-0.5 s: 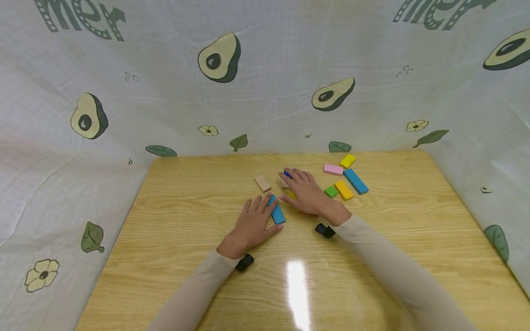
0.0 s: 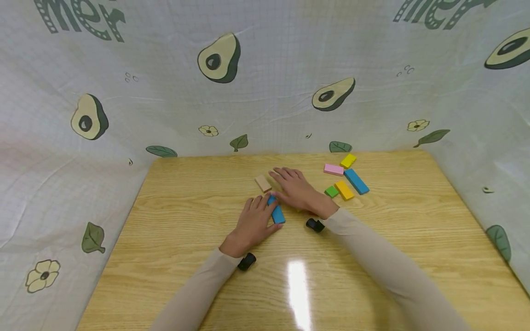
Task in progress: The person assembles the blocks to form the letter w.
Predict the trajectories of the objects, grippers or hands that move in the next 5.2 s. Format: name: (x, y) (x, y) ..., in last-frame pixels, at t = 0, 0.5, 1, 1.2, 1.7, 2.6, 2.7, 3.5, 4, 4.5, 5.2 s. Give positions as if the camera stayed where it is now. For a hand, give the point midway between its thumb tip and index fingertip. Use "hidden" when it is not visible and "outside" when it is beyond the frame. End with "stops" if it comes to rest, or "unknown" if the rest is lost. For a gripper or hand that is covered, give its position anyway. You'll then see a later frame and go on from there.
long light blue block: (277, 211) (271, 211) (243, 212) (233, 213) (223, 214) stops
plain wooden block: (263, 183) (263, 183) (263, 183) (263, 183) (262, 184) (261, 186) (261, 187) (235, 189) (225, 190) (220, 191) (218, 193)
left hand: (282, 215) (277, 216) (247, 216) (237, 217) (225, 219) stops
right hand: (271, 183) (268, 181) (265, 182) (263, 183) (260, 186) (261, 187) (260, 188) (233, 190) (221, 188) (216, 191) (216, 193)

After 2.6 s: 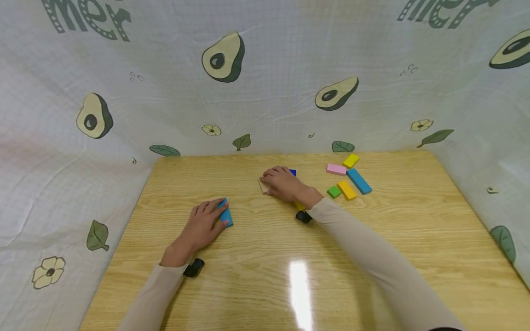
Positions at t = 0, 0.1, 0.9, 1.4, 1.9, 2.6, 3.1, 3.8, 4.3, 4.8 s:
plain wooden block: (264, 186) (263, 186) (238, 189) (228, 189) (223, 191) stops
right hand: (263, 187) (262, 187) (236, 189) (224, 187) (218, 190) (218, 192) (244, 191) (287, 198) (309, 207) (318, 212)

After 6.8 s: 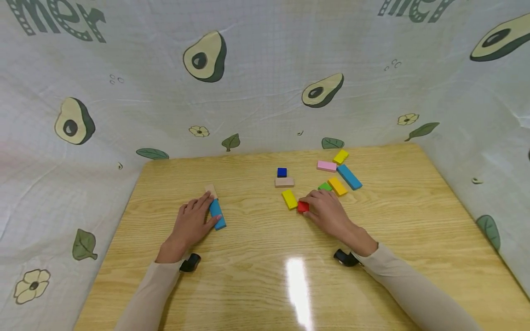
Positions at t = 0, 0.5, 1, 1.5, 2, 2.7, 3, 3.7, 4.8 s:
red square block: (303, 207) (290, 211) (270, 216) (254, 220) (240, 228) (233, 229) stops
right hand: (304, 210) (291, 215) (271, 219) (253, 223) (238, 231) (230, 231) (229, 231) (245, 220) (286, 206)

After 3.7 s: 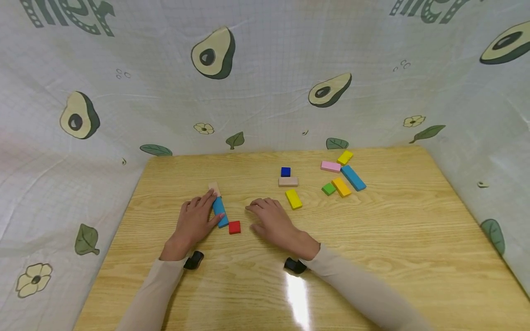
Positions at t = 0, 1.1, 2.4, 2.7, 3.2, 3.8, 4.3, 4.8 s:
yellow rectangular block: (293, 200) (293, 201) (292, 202) (284, 204) (267, 210) (252, 212) (248, 212) (247, 212)
right hand: (248, 219) (289, 206) (291, 205) (284, 207) (266, 213) (250, 215) (246, 215) (245, 216)

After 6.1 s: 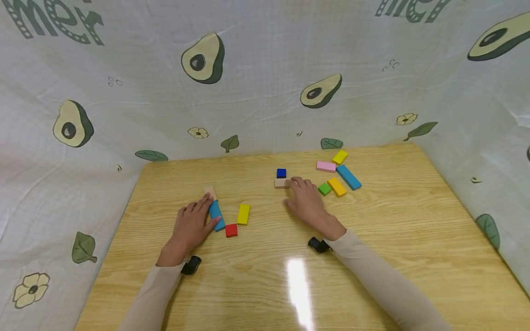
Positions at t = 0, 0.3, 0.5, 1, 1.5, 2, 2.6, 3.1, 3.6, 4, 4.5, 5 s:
pale wooden block: (283, 183) (283, 183) (282, 183) (281, 185) (281, 186) (280, 187) (278, 189) (264, 191) (252, 193) (249, 193) (247, 195) (246, 197)
right hand: (286, 192) (288, 190) (288, 189) (285, 193) (281, 189) (283, 191) (280, 191) (264, 193) (252, 194) (249, 195) (246, 196) (244, 199)

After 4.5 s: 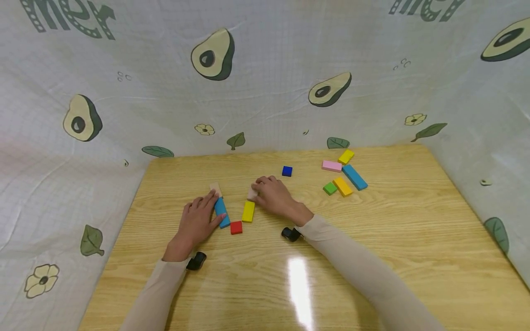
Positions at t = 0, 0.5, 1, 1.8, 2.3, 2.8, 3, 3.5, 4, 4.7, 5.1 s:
dark blue square block: (287, 171) (287, 171) (287, 171) (287, 171) (287, 171) (288, 172) (288, 172) (283, 176) (269, 181) (265, 183) (265, 183)
left hand: (220, 207) (220, 207) (220, 207) (251, 204) stops
right hand: (251, 194) (250, 197) (254, 196) (292, 188) (296, 181) (290, 175) (287, 174) (281, 176) (267, 183) (263, 184) (280, 183)

